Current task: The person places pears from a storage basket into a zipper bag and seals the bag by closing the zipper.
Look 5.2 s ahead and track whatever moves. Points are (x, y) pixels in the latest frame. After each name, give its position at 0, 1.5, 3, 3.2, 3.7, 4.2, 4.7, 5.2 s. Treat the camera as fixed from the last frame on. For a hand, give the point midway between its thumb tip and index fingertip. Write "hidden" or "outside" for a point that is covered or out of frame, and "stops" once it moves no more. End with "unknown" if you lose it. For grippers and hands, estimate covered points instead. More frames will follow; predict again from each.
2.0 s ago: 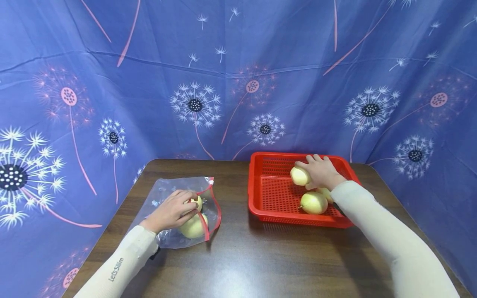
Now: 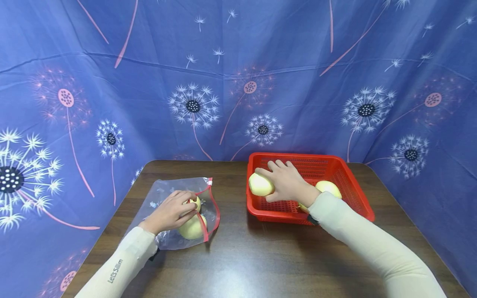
yellow pear: (262, 184) (227, 206) (215, 216) (214, 216) (210, 211) (207, 208) (202, 203) (198, 200)
right hand: (266, 186) (229, 209) (218, 219) (219, 219) (219, 216) (219, 216) (215, 220) (214, 219)

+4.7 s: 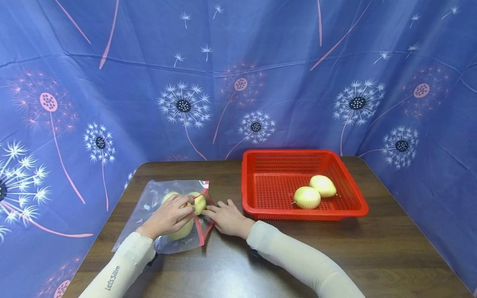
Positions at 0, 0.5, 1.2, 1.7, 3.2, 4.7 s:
right hand: (210, 220) (209, 219) (212, 219) (214, 225) (244, 204) (284, 188)

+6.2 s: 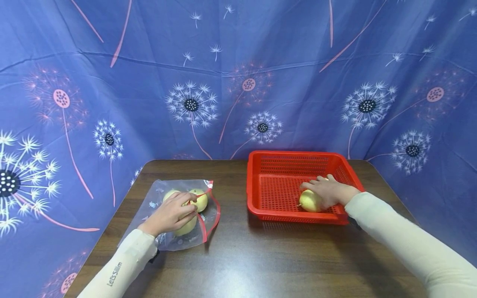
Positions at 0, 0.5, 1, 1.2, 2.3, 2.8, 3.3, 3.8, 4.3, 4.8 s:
yellow pear: (312, 200) (311, 201) (309, 202) (309, 200) (304, 188) (298, 182) (286, 180) (274, 181) (255, 187) (243, 193)
right hand: (316, 201) (315, 202) (314, 204) (314, 202) (312, 190) (304, 184) (292, 184) (278, 184) (260, 190) (248, 196)

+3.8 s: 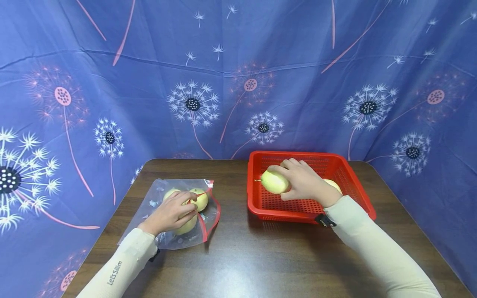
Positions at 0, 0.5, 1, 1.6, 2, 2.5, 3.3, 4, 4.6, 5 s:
yellow pear: (275, 181) (257, 187) (245, 193) (232, 205) (228, 212) (224, 213) (220, 213) (218, 210) (214, 212) (212, 212)
right hand: (280, 184) (261, 190) (249, 196) (237, 209) (232, 215) (228, 217) (223, 217) (222, 215) (216, 216) (214, 216)

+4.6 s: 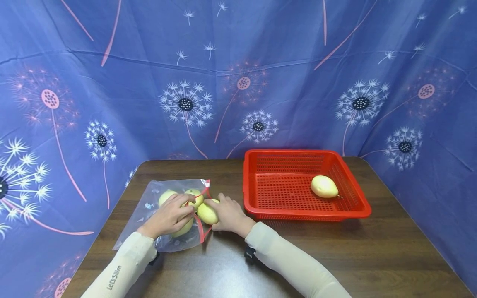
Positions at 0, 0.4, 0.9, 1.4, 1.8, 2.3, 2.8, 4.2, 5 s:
yellow pear: (209, 212) (208, 212) (206, 214) (200, 220) (191, 229) stops
right hand: (212, 216) (210, 216) (217, 216) (216, 220) (215, 229) (216, 234) (220, 235) (243, 213) (265, 199)

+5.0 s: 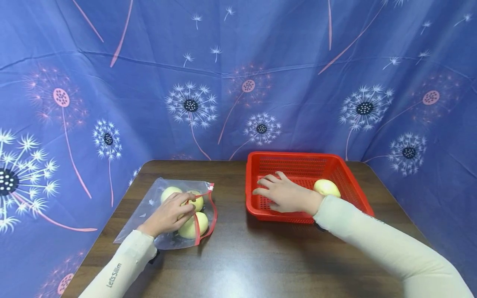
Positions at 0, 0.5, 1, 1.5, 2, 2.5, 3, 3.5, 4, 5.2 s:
yellow pear: (326, 190) (326, 190) (326, 190) (326, 190) (326, 190) (327, 190) (325, 190) (322, 190) (321, 188) (314, 182)
right hand: (267, 201) (286, 192) (296, 188) (308, 187) (320, 186) (328, 190) (328, 191) (324, 191) (323, 190) (317, 186)

